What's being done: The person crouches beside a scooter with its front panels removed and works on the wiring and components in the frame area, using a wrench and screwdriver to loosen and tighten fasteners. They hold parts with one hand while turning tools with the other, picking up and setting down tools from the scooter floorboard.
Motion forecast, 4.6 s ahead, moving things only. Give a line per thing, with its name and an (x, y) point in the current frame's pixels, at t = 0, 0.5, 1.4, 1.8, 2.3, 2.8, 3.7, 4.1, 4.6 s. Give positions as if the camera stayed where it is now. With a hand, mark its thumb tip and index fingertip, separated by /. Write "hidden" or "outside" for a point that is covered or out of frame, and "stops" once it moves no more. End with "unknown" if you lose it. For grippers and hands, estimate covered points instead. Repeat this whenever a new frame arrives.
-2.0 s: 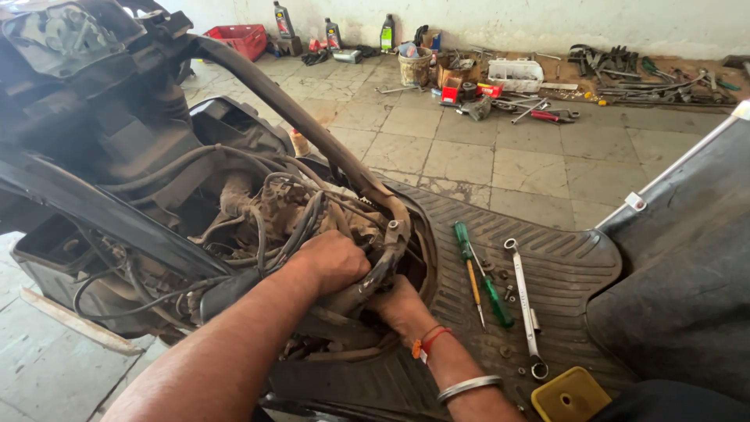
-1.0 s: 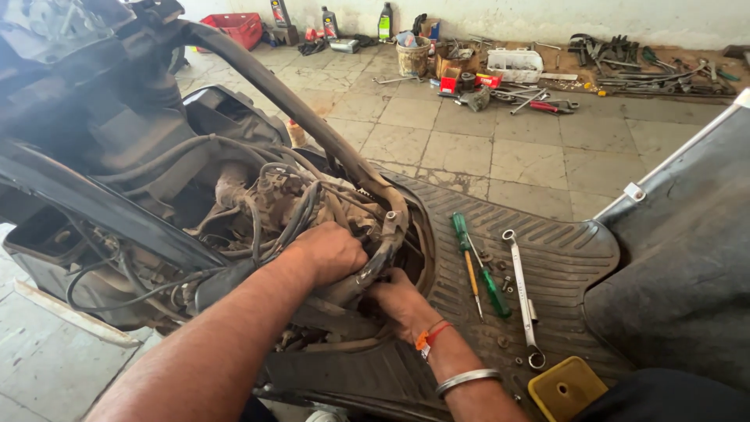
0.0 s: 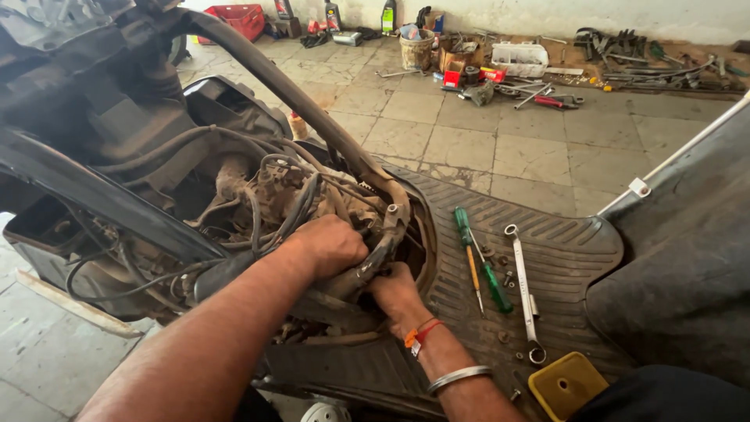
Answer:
right hand: (361, 282)/(361, 275) (363, 283)/(361, 277) (360, 282)/(354, 277) (358, 285)/(356, 280) (362, 279)/(359, 275) (360, 278)/(359, 270) (363, 283)/(362, 276) (368, 277)/(372, 267) (366, 272)/(375, 265)

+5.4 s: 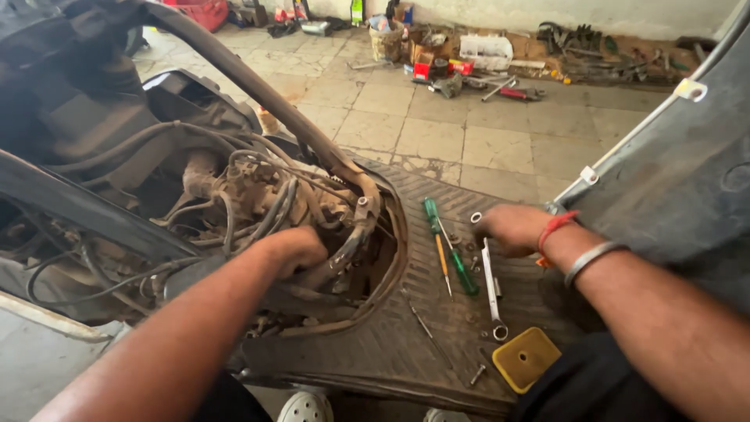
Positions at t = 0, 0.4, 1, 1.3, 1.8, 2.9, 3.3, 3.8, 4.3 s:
silver double-ended ring wrench: (489, 275) (495, 278) (427, 230) (395, 241) (389, 235) (402, 254) (398, 262) (393, 242) (395, 235)
left hand: (295, 267)/(305, 265) (319, 255)/(318, 253) (324, 260)/(321, 252) (313, 256)/(312, 255) (322, 258)/(318, 257) (314, 248)/(310, 251) (312, 253)/(307, 253) (316, 252)/(308, 247) (314, 250)/(304, 248)
right hand: (499, 242)/(476, 241) (499, 268)/(485, 266) (426, 236)/(429, 231) (393, 252)/(397, 242) (386, 243)/(388, 237) (377, 270)/(395, 262) (388, 276)/(394, 268) (379, 263)/(390, 249) (371, 260)/(394, 244)

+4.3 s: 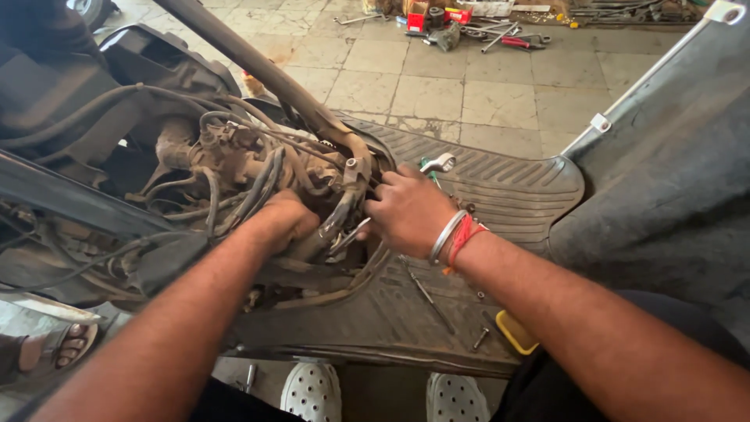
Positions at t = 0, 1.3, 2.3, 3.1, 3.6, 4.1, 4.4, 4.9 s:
silver double-ended ring wrench: (387, 210) (393, 212) (393, 224) (468, 168) (526, 226) stops
left hand: (302, 229)/(293, 228) (306, 227)/(305, 222) (290, 231)/(295, 230) (296, 231)/(295, 229) (310, 225)/(304, 224) (326, 223)/(312, 226) (334, 216)/(318, 223) (332, 212)/(313, 213)
right hand: (361, 238)/(386, 219) (359, 243)/(387, 228) (357, 241)/(387, 235) (448, 212)/(472, 185) (481, 204)/(483, 188) (333, 243)/(343, 248) (337, 248)/(349, 248) (447, 255)/(462, 239)

